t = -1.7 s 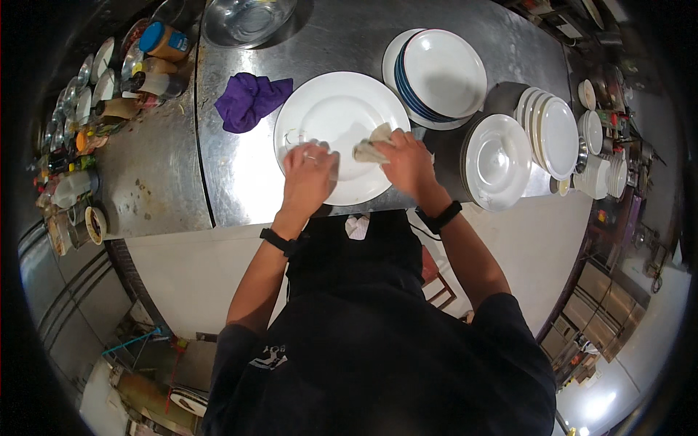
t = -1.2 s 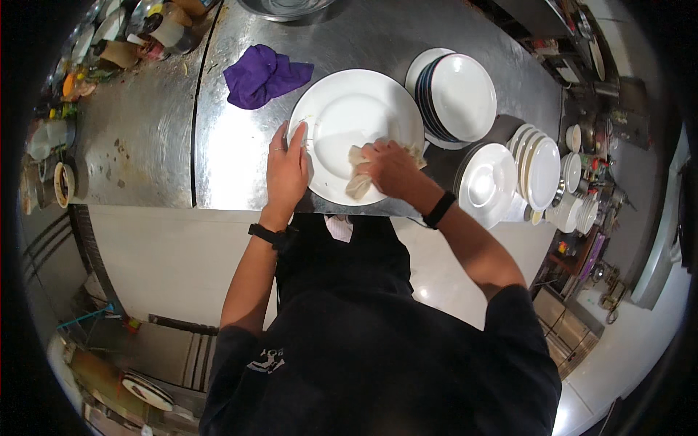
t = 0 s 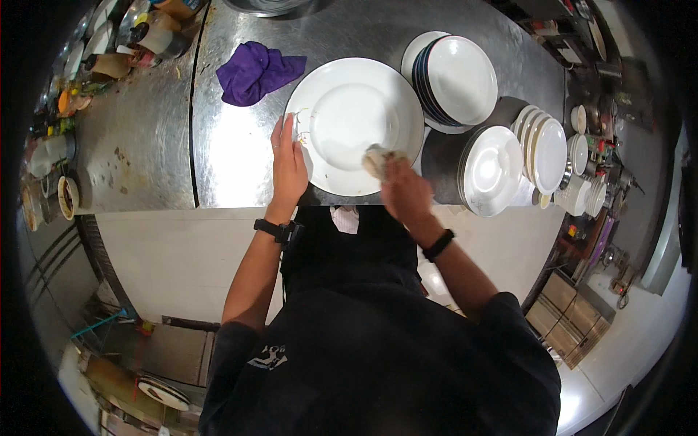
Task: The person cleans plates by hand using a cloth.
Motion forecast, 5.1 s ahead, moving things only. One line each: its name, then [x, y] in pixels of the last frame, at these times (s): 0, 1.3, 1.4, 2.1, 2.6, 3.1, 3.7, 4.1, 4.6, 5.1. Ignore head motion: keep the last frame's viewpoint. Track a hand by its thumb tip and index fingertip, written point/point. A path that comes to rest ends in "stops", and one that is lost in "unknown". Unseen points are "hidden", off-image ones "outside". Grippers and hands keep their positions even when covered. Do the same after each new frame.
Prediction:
beige wiping cloth: [378, 161] [376, 192] [378, 206] [365, 203] [392, 159] [403, 136] [366, 217] [392, 161] [407, 203] [405, 152]
left hand: [293, 144]/[289, 114] [339, 202]/[348, 166] [336, 196]/[347, 164] [339, 197]/[347, 165] [340, 198]/[349, 165] [340, 197]/[345, 163] [336, 197]/[344, 166] [323, 194]/[329, 162] [305, 186]/[320, 140] [318, 193]/[315, 147]
right hand: [378, 185]/[381, 162] [384, 206]/[383, 184] [388, 208]/[385, 186] [376, 212]/[369, 191] [395, 176]/[397, 156] [410, 152]/[408, 125] [372, 217]/[370, 208] [398, 176]/[397, 158] [407, 207]/[407, 190] [410, 167]/[410, 148]

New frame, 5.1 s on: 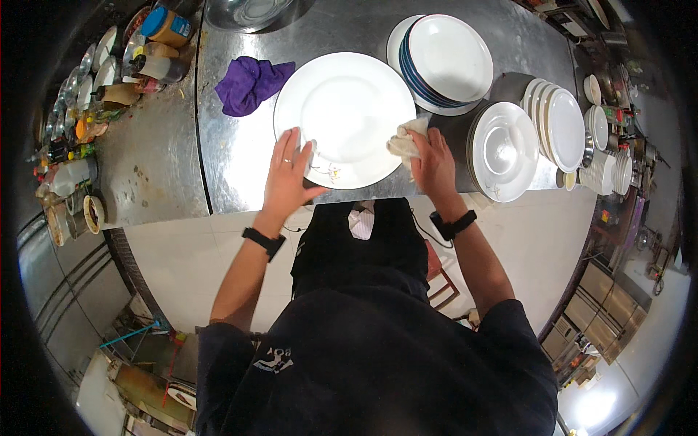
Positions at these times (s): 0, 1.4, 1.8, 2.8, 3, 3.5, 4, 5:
beige wiping cloth: [406, 141] [292, 137] [381, 98] [364, 121] [310, 119] [402, 135] [399, 131] [390, 139]
large white plate with floral motif: [345, 120] [349, 120] [351, 122] [346, 122] [347, 121] [343, 118] [337, 121] [328, 124]
left hand: [323, 191]/[313, 145] [301, 157]/[287, 153] [305, 156]/[290, 150] [294, 154]/[287, 157] [294, 153]/[286, 160] [293, 150]/[280, 151] [284, 138]/[265, 135] [281, 136]/[275, 132]
right hand: [414, 156]/[410, 135] [302, 144]/[291, 130] [390, 85]/[381, 69] [370, 120]/[367, 109] [320, 132]/[314, 120] [410, 137]/[404, 126] [394, 134]/[409, 124] [385, 140]/[396, 124]

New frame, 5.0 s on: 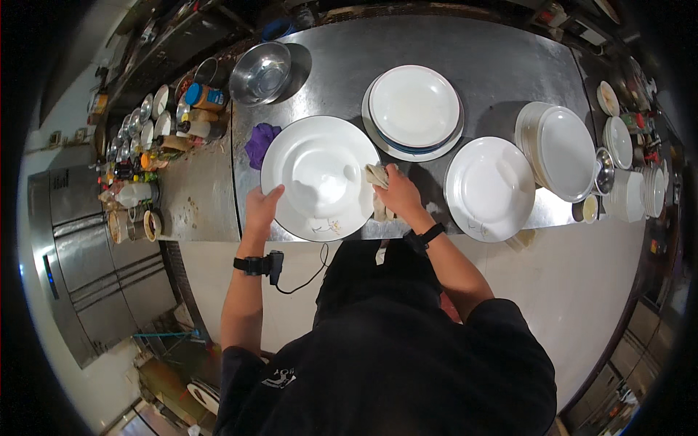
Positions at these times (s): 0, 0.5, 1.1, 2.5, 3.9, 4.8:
beige wiping cloth: [378, 187] [381, 185] [407, 199] [393, 198] [381, 195] [373, 215]
large white plate with floral motif: [320, 178] [294, 172] [328, 200] [322, 176] [320, 163] [309, 180]
stack of large white floral plates: hidden [318, 163] [318, 163] [318, 163] [309, 146] [312, 147]
left hand: [280, 188]/[279, 185] [258, 170]/[249, 174] [341, 241]/[347, 223] [305, 223]/[288, 214] [295, 172]/[280, 176] [266, 196]/[277, 191]
right hand: [373, 188]/[384, 173] [375, 189]/[385, 175] [405, 183]/[398, 179] [388, 189]/[394, 172] [363, 172]/[368, 173] [359, 190]/[357, 194]

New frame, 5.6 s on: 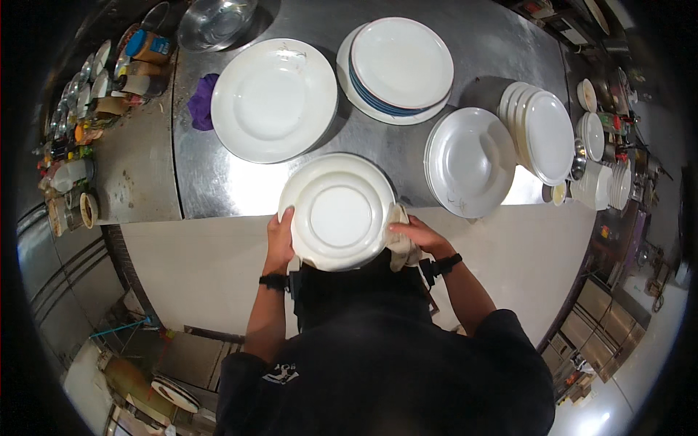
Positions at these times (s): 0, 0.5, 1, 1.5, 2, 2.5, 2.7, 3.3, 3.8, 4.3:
beige wiping cloth: [400, 240] [395, 232] [385, 219] [380, 187] [371, 192] [381, 175] [377, 185] [373, 178] [371, 173] [375, 197]
large white plate with floral motif: [338, 211] [346, 183] [351, 173] [356, 168] [356, 167] [355, 168] [354, 172] [352, 179] stops
left hand: [288, 208]/[294, 205] [300, 173]/[300, 185] [308, 179]/[298, 172] [358, 169]/[364, 148] [356, 172]/[365, 149] [357, 178]/[364, 154] [352, 183]/[363, 159] [351, 192]/[361, 172] [350, 194]/[361, 171] unknown
right hand: [388, 227]/[382, 220] [392, 211]/[386, 209] [387, 205]/[401, 201] [377, 204]/[384, 184] [378, 197]/[386, 182] [387, 184]/[391, 165] [385, 195]/[388, 176] [384, 185]/[386, 170] [383, 180]/[381, 167] [382, 201]/[384, 188]

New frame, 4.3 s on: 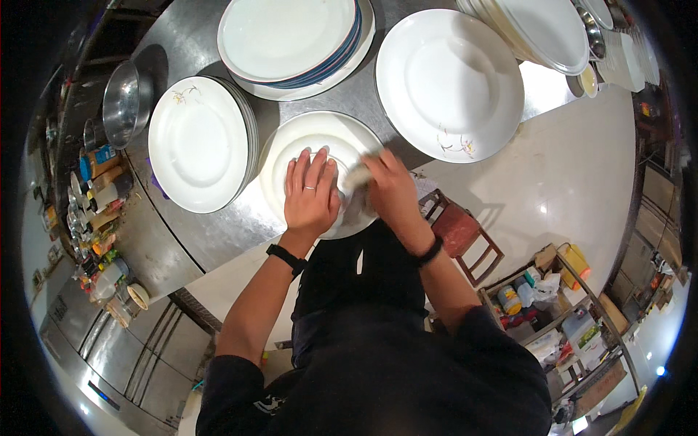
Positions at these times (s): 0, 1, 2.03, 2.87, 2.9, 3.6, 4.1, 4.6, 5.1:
beige wiping cloth: [359, 177] [343, 141] [376, 235] [397, 218] [402, 206] [345, 193] [348, 178] [340, 163] [354, 191]
right hand: [369, 177]/[364, 163] [357, 145]/[360, 137] [378, 217]/[371, 201] [391, 218]/[393, 197] [404, 202]/[400, 183] [354, 212]/[355, 184] [358, 194]/[359, 177] [352, 173]/[356, 153] [362, 206]/[358, 184]

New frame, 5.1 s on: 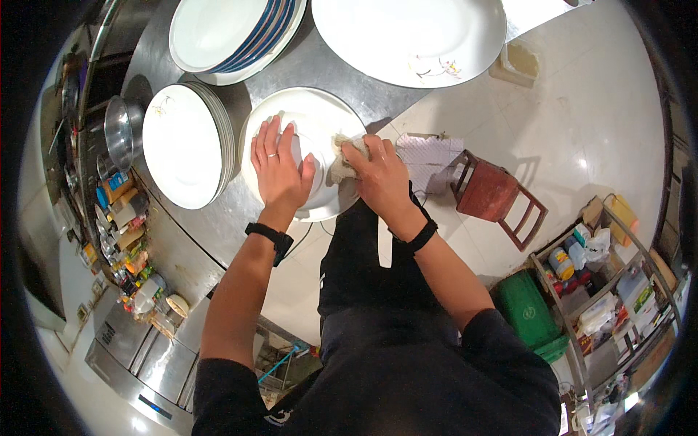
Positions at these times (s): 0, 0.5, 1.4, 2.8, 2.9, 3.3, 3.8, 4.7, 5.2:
beige wiping cloth: [345, 157] [350, 184] [331, 147] [347, 144] [355, 169] [357, 188] [333, 152] [347, 178] [320, 145]
right hand: [359, 172]/[345, 147] [363, 190]/[343, 158] [344, 151]/[327, 122] [360, 158]/[351, 118] [370, 180]/[362, 143] [368, 194]/[366, 154] [344, 167]/[342, 125] [357, 184]/[339, 150] [335, 143]/[314, 113]

